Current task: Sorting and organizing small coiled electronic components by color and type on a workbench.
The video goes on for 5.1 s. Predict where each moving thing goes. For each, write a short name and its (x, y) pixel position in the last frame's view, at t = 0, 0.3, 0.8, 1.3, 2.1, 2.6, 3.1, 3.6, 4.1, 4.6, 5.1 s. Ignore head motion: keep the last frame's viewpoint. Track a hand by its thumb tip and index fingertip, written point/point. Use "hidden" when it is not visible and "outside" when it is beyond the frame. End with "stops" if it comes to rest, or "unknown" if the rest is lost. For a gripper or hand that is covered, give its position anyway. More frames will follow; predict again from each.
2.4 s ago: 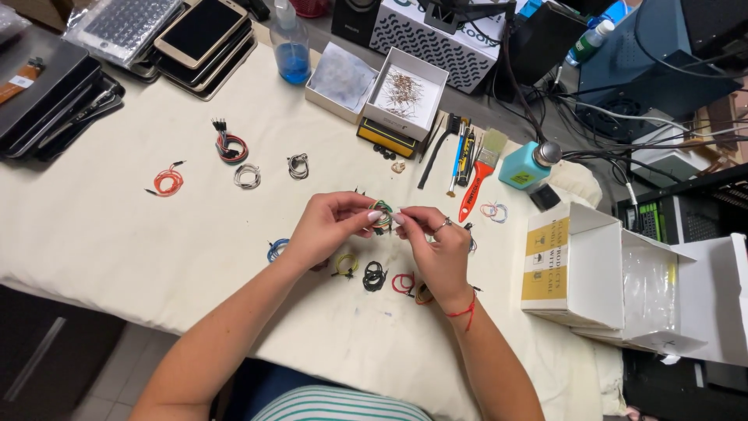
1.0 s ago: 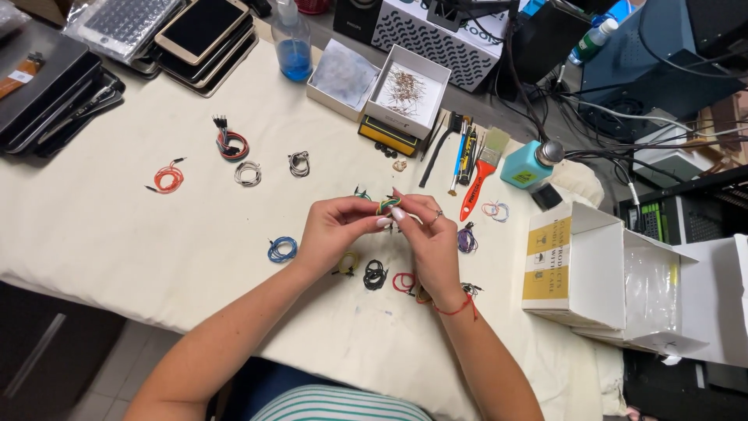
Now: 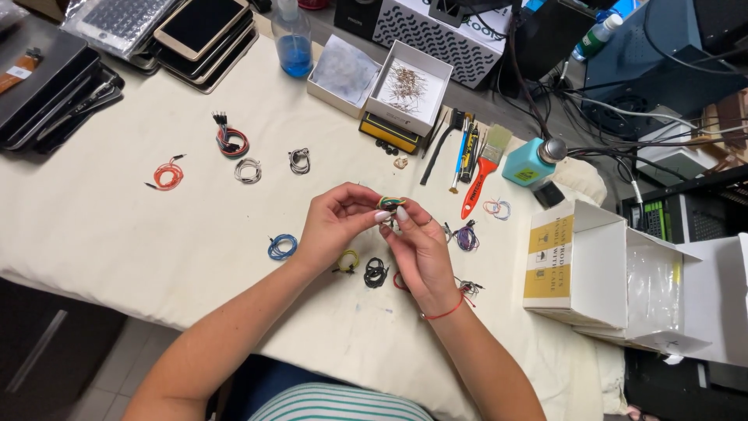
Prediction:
left hand: (386, 217)/(380, 196) (384, 215)/(379, 190) (389, 221)/(383, 201) (386, 222)/(372, 213) (383, 216)/(368, 206) (376, 211)/(362, 199) (381, 218)/(368, 201) (372, 211)/(369, 206) (376, 219)/(377, 197) (375, 211)/(381, 191) (374, 204)/(379, 192)
right hand: (398, 210)/(395, 199) (395, 208)/(394, 201) (397, 212)/(399, 207) (398, 212)/(393, 204) (391, 208)/(393, 213) (390, 212)/(388, 211) (398, 206)/(397, 217) (378, 216)/(381, 208) (387, 215)/(391, 200) (384, 217)/(387, 205) (378, 216)/(383, 206)

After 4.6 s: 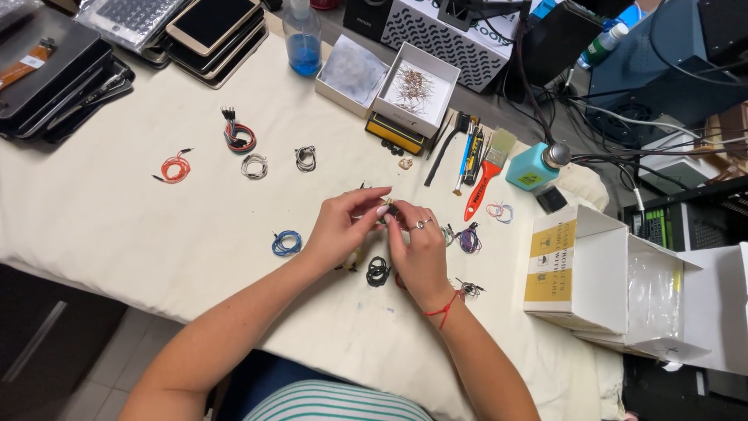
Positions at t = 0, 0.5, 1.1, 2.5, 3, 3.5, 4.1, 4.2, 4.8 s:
green, yellow and brown wire coil: (389, 212) (387, 212) (385, 218) (336, 185) (344, 194) stops
black and white wire coil: (305, 158) (305, 158) (305, 158) (305, 158) (305, 158) (305, 158) (307, 156) (312, 166) (319, 184)
left hand: (382, 210)/(388, 191) (381, 204)/(386, 192) (388, 208)/(394, 197) (337, 181)/(336, 174) (335, 191)/(334, 181) (295, 163)/(299, 139) (304, 167)/(304, 147) (309, 177)/(309, 156) (300, 164)/(291, 155)
right hand: (391, 216)/(394, 205) (385, 215)/(391, 205) (397, 215)/(397, 213) (444, 189)/(427, 189) (449, 190)/(436, 192) (488, 194)/(468, 200) (513, 199)/(493, 205) (520, 200)/(499, 206) (539, 206)/(520, 215)

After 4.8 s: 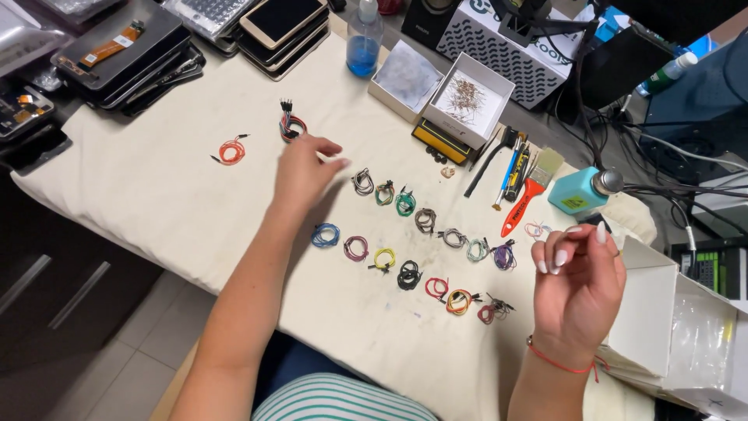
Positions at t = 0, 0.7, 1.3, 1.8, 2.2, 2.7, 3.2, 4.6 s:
white wire coil: hidden (319, 161) (338, 164) stops
red and black jumper wire bundle: (292, 125) (292, 125) (292, 125) (290, 127) (312, 146) stops
orange wire coil: (231, 151) (231, 151) (231, 151) (231, 151) (231, 151) (228, 154) (225, 158) (315, 215)
left hand: (348, 161)/(340, 151) (329, 174)/(312, 155) (340, 173)/(325, 144) (303, 141)/(280, 117) (316, 167)/(307, 123) (254, 131)/(242, 104) (233, 163)/(228, 155) (306, 221)/(305, 205)
right hand: (597, 230)/(575, 237) (604, 248)/(604, 242) (601, 251)/(601, 245) (605, 255)/(607, 247) (606, 253)/(613, 247) (598, 250)/(604, 244) (532, 246)/(535, 235) (330, 198)/(327, 197)

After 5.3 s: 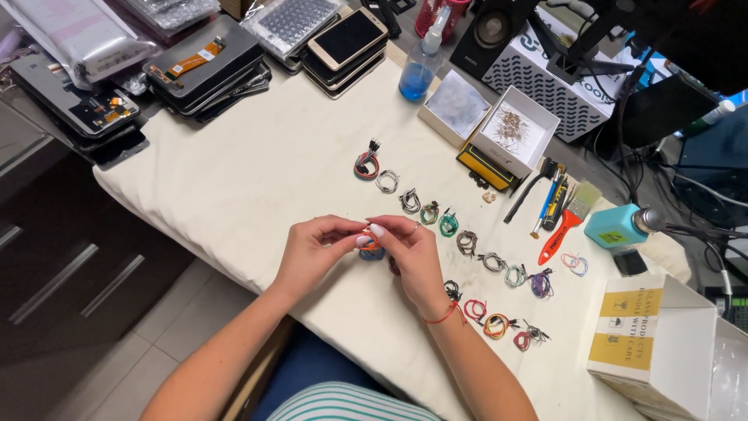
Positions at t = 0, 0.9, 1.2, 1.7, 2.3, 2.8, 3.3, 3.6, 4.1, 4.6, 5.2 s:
orange wire coil: (369, 239) (368, 241) (367, 240) (367, 238) (342, 222) (337, 226) (338, 225) (334, 224) (338, 212) stops
left hand: (366, 241)/(365, 224) (357, 235)/(361, 227) (357, 231)/(367, 225) (356, 230)/(363, 224) (332, 216)/(336, 210) (340, 222)/(335, 208) (346, 225)/(340, 216) (348, 238)/(337, 211) (341, 216)/(340, 202) (345, 227)/(336, 198) (340, 224)/(334, 199)
right hand: (372, 231)/(371, 220) (373, 233)/(384, 218) (376, 232)/(389, 222) (379, 228)/(386, 221) (395, 225)/(394, 219) (375, 255)/(377, 235) (377, 252)/(379, 232) (377, 251)/(379, 232) (381, 250)/(381, 229) (399, 243)/(400, 222) (377, 217)/(372, 209)

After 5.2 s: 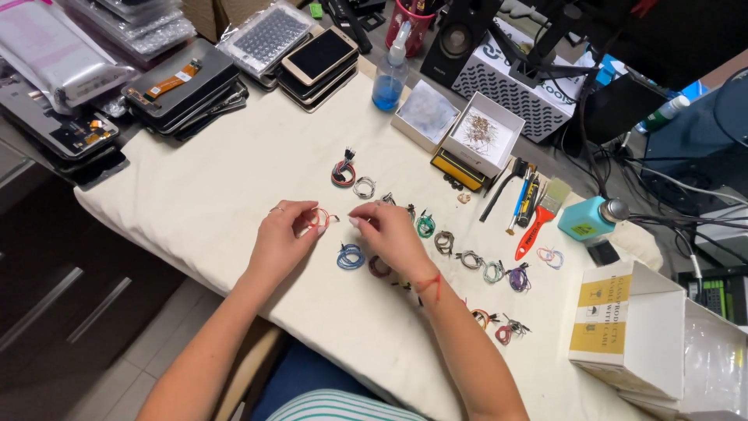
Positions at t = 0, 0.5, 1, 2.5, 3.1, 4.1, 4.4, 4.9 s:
orange wire coil: (318, 220) (323, 219) (342, 208) (336, 206) (334, 208) (327, 218) (320, 221) (322, 226)
left hand: (323, 230)/(316, 206) (314, 219)/(316, 208) (308, 214)/(310, 209) (320, 215)/(320, 204) (317, 212)/(312, 201) (325, 225)/(320, 215) stops
right hand: (357, 221)/(352, 213) (333, 222)/(330, 213) (350, 205)/(353, 198) (337, 205)/(343, 200) (336, 210)/(338, 214) (329, 216)/(333, 216) (328, 223)/(330, 219) (327, 220)/(327, 217)

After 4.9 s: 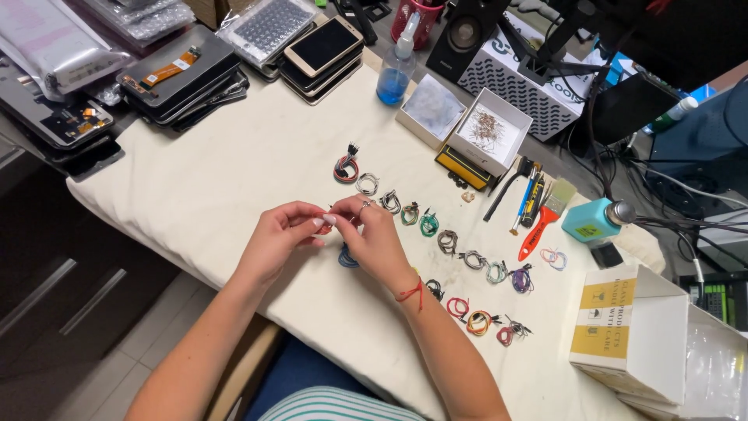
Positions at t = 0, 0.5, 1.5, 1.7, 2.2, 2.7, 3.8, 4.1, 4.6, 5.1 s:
orange wire coil: (324, 223) (328, 220) (340, 211) (338, 211) (331, 214) (330, 217) (324, 217) (324, 218) (329, 212) (337, 213)
left hand: (322, 223)/(326, 214) (307, 213)/(320, 202) (321, 218)/(335, 209) (332, 221)/(339, 210) (328, 220)/(320, 207) (329, 219)/(318, 212) (323, 214)/(320, 197) (320, 209)/(315, 193) (321, 212)/(303, 184) (336, 220)/(336, 207)
right hand: (329, 217)/(329, 215) (332, 215)/(331, 213) (344, 204)/(347, 202) (342, 207)/(343, 202) (335, 209)/(337, 205) (334, 211)/(335, 208) (331, 212)/(331, 211) (330, 214)/(330, 213) (343, 199)/(337, 195) (339, 201)/(345, 190)

